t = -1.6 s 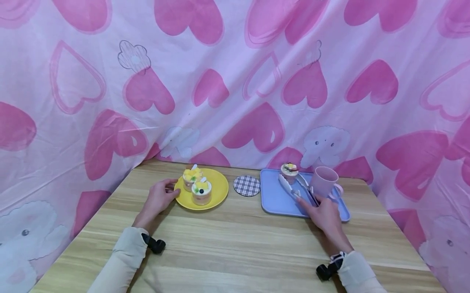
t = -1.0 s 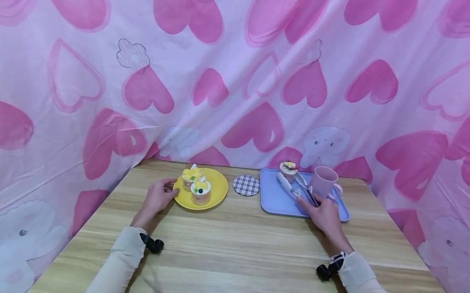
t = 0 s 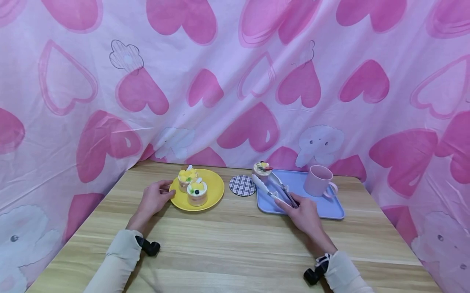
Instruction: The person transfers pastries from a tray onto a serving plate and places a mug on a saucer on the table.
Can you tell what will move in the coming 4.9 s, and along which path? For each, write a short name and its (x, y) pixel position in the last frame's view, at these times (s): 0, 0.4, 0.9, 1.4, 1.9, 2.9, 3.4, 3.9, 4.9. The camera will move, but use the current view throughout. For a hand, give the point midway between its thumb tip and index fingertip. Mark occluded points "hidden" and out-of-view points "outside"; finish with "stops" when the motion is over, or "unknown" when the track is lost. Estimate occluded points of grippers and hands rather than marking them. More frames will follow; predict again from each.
metal tongs with white tips: (280, 195) (272, 196) (260, 194) (249, 194) (240, 193) (236, 196) (243, 194) (251, 194) (264, 195)
cupcake with red strawberry topping: (263, 171) (253, 172) (239, 170) (229, 171) (219, 172) (209, 176) stops
right hand: (284, 197) (276, 198) (263, 196) (253, 196) (244, 196) (238, 198) (244, 195) (250, 199) (268, 195)

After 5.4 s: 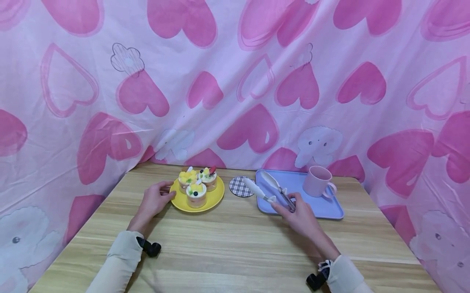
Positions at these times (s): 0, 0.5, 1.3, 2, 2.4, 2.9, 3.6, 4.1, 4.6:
metal tongs with white tips: (278, 198) (290, 204) (309, 212) (314, 216) (314, 225) (314, 226) stops
left hand: (173, 189) (172, 189) (173, 189) (173, 189) (173, 189) (173, 189) (172, 188) (166, 180) (189, 168)
right hand: (281, 201) (293, 206) (314, 215) (318, 221) (317, 223) (318, 226) (317, 232) (319, 229) (334, 204)

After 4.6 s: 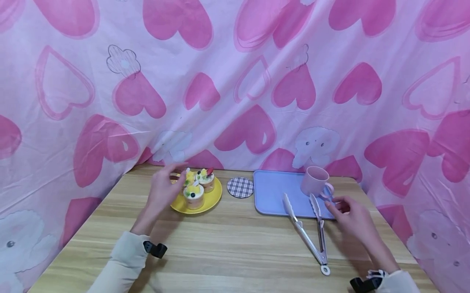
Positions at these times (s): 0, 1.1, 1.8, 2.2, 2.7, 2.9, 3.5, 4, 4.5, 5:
left hand: (186, 170) (231, 187) (233, 194) (233, 200) stops
right hand: (331, 204) (326, 183) (322, 190) (323, 190) (324, 190) (324, 190) (328, 188) (326, 184) (328, 184) (331, 181)

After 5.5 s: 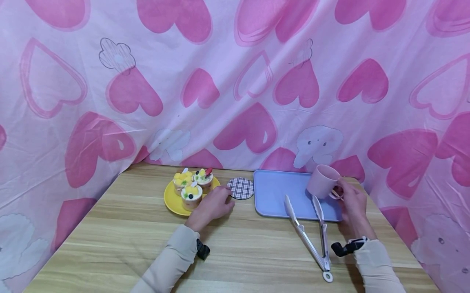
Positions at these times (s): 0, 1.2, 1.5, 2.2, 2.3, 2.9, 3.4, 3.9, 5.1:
pink mug: (322, 181) (316, 177) (312, 177) (287, 176) (284, 175) (268, 174) (257, 174) (248, 175) (242, 178)
right hand: (340, 180) (334, 173) (329, 172) (304, 171) (301, 170) (283, 167) (273, 168) (264, 171) (255, 174)

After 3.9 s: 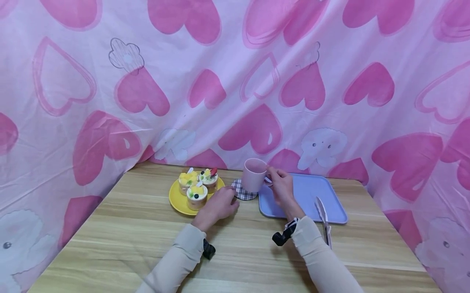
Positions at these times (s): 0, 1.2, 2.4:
right hand: (269, 172) (260, 175) (260, 176)

